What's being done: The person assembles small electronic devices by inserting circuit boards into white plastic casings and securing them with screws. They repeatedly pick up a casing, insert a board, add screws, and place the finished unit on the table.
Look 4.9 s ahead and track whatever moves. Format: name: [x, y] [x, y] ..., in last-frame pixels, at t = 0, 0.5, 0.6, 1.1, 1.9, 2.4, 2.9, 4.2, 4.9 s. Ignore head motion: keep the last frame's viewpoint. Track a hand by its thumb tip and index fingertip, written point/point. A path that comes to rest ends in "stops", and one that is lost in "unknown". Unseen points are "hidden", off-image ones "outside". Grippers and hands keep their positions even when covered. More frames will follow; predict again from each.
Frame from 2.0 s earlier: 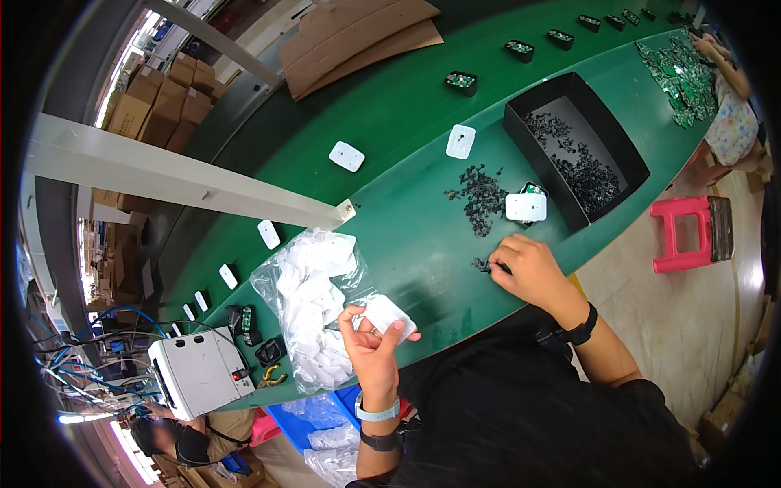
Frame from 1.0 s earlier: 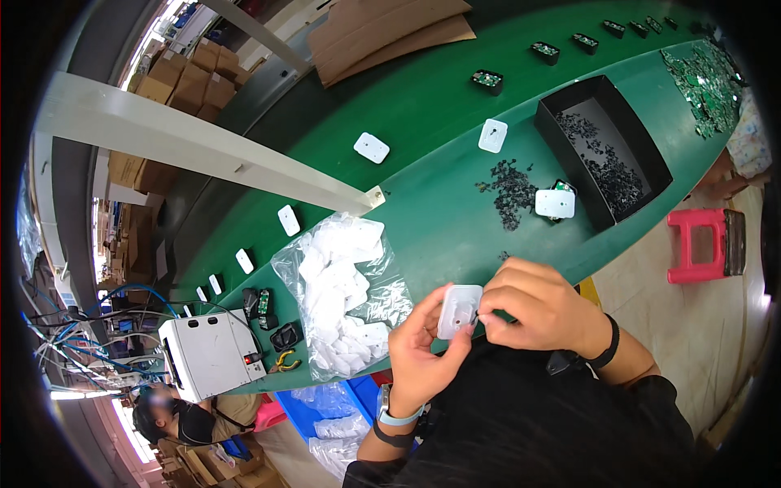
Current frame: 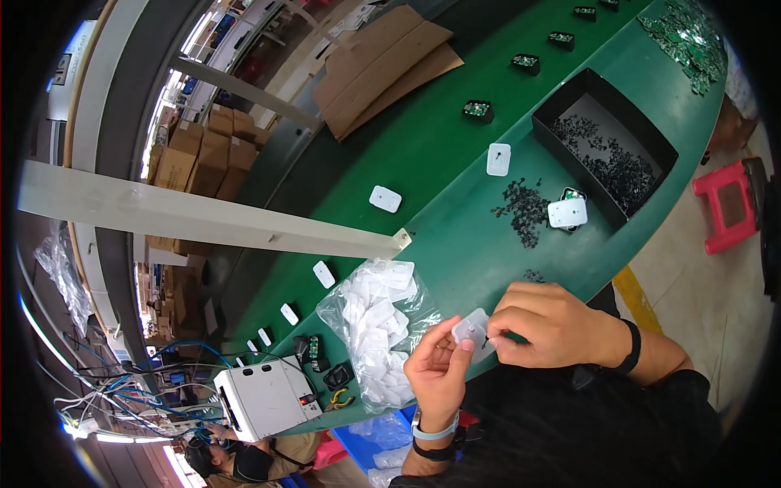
white plastic cover: [473, 334] [482, 341] [485, 340] [479, 330] [503, 318] [551, 275] [582, 274] [504, 336] [505, 328]
black casing with circuit board: [477, 111] [477, 111] [477, 111] [477, 111] [477, 111] [477, 111] [459, 117] [457, 370] [480, 334]
small black button: [486, 340] [484, 335] [484, 334] [482, 329] [507, 315] [554, 272] [586, 270] hidden hidden
left hand: [467, 342]/[451, 314] [477, 338]/[473, 316] [480, 340]/[474, 317] [478, 344]/[465, 320] [487, 325]/[494, 305] [475, 175]/[456, 173] [461, 123]/[442, 128] [489, 347]/[477, 325] [496, 342]/[483, 325]
right hand: [499, 338]/[508, 331] [505, 334]/[512, 335] [506, 333]/[509, 331] [491, 329]/[480, 306] [504, 346]/[487, 300] [552, 303]/[540, 253] [581, 304]/[572, 251] [512, 366]/[494, 313] [512, 359]/[494, 312]

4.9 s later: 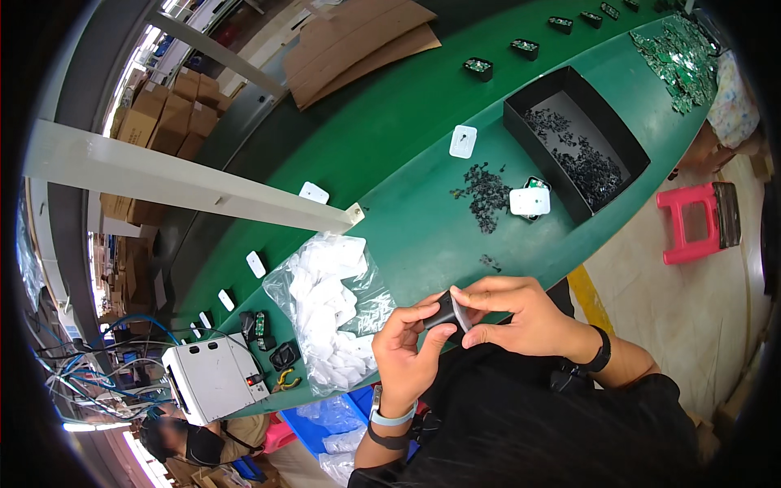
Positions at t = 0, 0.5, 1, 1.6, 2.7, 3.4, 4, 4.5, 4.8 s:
white plastic cover: [460, 312] [462, 320] [452, 322] [430, 325] [368, 148] [342, 166] stops
white plastic cover: hidden hidden hidden hidden hidden hidden [397, 296] [427, 308] [440, 319]
black casing with circuit board: [442, 312] [444, 324] [435, 327] [428, 341] [380, 148] hidden hidden hidden hidden
left hand: [451, 326]/[438, 308] [461, 343]/[436, 327] [456, 339]/[430, 322] [434, 332]/[426, 307] [370, 315]/[360, 305] [349, 302]/[345, 288] [385, 307]/[387, 300] [413, 323]/[415, 313] [438, 336]/[426, 317]
right hand: [467, 345]/[449, 294] [474, 345]/[459, 318] [469, 353]/[456, 315] [466, 349]/[452, 316] [383, 152]/[390, 138] [513, 241]/[517, 237] [506, 277]/[509, 274] [510, 291]/[512, 287] [468, 324]/[467, 314]

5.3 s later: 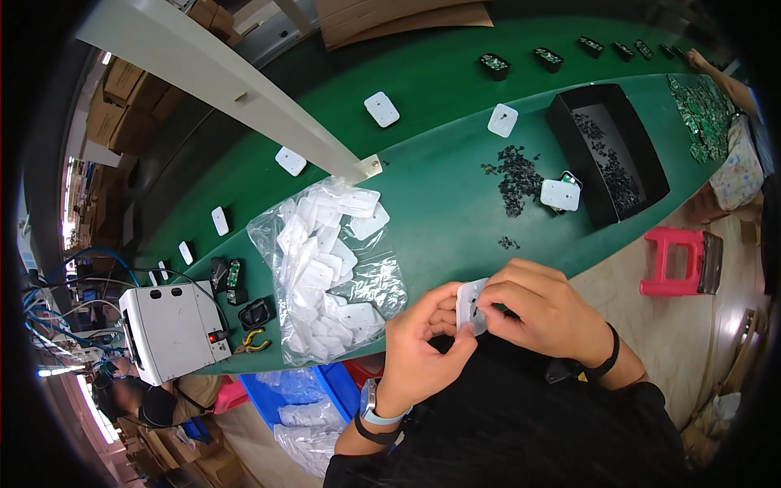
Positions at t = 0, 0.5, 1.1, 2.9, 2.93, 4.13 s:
white plastic cover: [471, 306] [493, 314] [445, 304] [442, 306] [435, 304] [463, 332]
black casing with circuit board: [237, 295] [237, 295] [237, 295] [260, 308] [277, 313] [435, 320]
small black button: [476, 309] [482, 307] hidden [475, 287] [469, 286] hidden
left hand: [471, 324]/[466, 288] [470, 321]/[476, 289] [459, 303]/[464, 286] [286, 315]/[245, 300] [303, 322]/[261, 302] [452, 337]/[431, 291]
right hand: [490, 310]/[492, 302] [491, 302]/[491, 281] [469, 307]/[470, 282] [487, 331]/[461, 262] [480, 330]/[454, 260] [462, 343]/[449, 295]

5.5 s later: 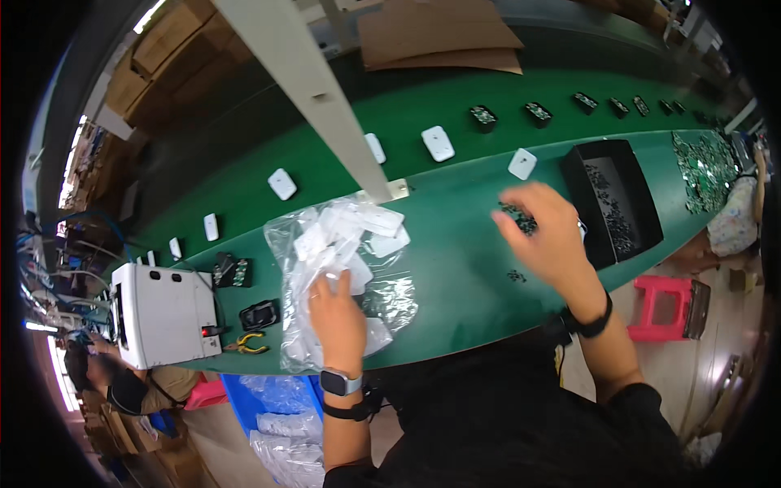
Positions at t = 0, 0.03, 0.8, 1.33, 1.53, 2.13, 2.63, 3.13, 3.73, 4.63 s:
white plastic cover: hidden hidden [390, 313] [462, 335] [464, 329] [466, 322] [460, 318] [462, 320] [509, 300] [477, 296]
black casing with circuit board: [242, 272] [242, 272] [242, 272] [242, 272] [242, 272] [242, 272] [242, 272] [242, 272] [240, 268] [412, 320]
small black button: hidden hidden hidden [483, 333] [484, 334] [473, 318] [470, 315] [468, 319] [513, 292] [477, 292]
left hand: [345, 297]/[347, 272] [343, 297]/[346, 271] [384, 313]/[389, 315] [454, 349]/[461, 300] [461, 346]/[455, 304] [463, 333]/[465, 307] [456, 327]/[465, 303] [454, 327]/[462, 310] [258, 269]/[250, 270] [409, 343]/[388, 288]
right hand: [503, 212]/[510, 195] [526, 232]/[531, 221] [534, 283]/[537, 281] [492, 333]/[495, 324] [492, 335]/[494, 327] [485, 320]/[487, 314] [479, 317]/[486, 310] [470, 335]/[468, 297] [527, 313]/[493, 269] [480, 326]/[461, 265]

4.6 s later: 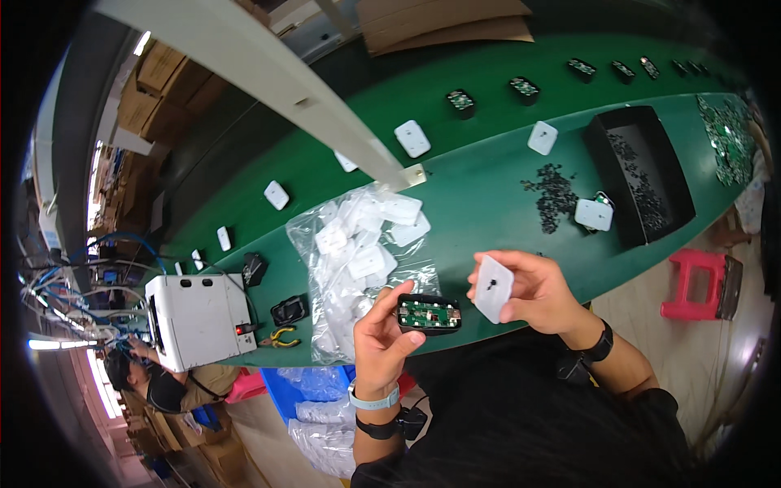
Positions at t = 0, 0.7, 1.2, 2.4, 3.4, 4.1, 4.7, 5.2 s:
white plastic cover: [493, 288] [506, 294] [496, 297] [462, 110] [496, 116] stops
white plastic cover: hidden hidden hidden hidden [411, 229] [411, 229] [417, 242] [494, 287]
black casing with circuit board: [428, 314] [484, 296] [471, 297] hidden hidden hidden hidden hidden
black casing with circuit board: [255, 271] [255, 271] [255, 271] [255, 271] [301, 260] [497, 276] stops
left hand: [426, 337]/[405, 282] [482, 324]/[468, 280] [474, 314]/[462, 277] [319, 322]/[318, 320] [299, 273]/[292, 262] [429, 291]/[431, 280] [420, 255]/[405, 235] [491, 306]/[471, 270]
right hand: [496, 320]/[477, 255] [492, 336]/[482, 274] [492, 327]/[491, 293] [472, 120]/[488, 108] [547, 267]/[549, 261] [544, 266]/[549, 266] [547, 286]/[551, 285] [509, 300]/[520, 297]

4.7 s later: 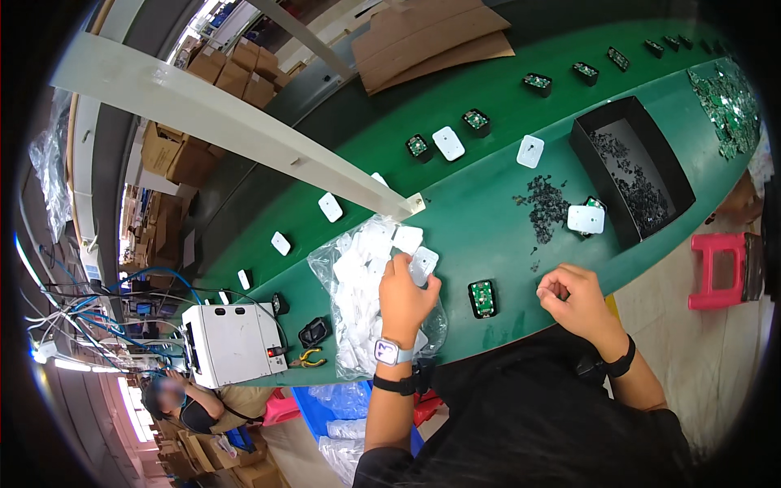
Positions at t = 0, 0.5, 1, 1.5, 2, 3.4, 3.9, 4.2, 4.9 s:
white plastic cover: [421, 265] [480, 299] [490, 300] [500, 297] [497, 294] [523, 301] [510, 308] [507, 305] [495, 319]
black casing with circuit board: [482, 298] [482, 298] [482, 298] [482, 298] [482, 298] [488, 305] [489, 313] [494, 312] [485, 330]
small black button: hidden hidden [509, 303] [508, 296] [501, 295] [525, 293] [511, 303] hidden hidden
left hand: [426, 276]/[410, 259] [482, 317]/[461, 286] [500, 324]/[477, 302] [507, 323]/[491, 306] [499, 318]/[479, 293] [492, 328]/[483, 282] [490, 337]/[488, 301] [495, 335]/[499, 305] [504, 340]/[497, 315]
right hand: [543, 294]/[547, 293] [495, 311]/[504, 306] [514, 298]/[525, 295] [514, 290]/[528, 290] [511, 288]/[523, 287] [528, 311]/[517, 272] [508, 330]/[505, 283] [504, 336]/[502, 284] [494, 346]/[498, 319]

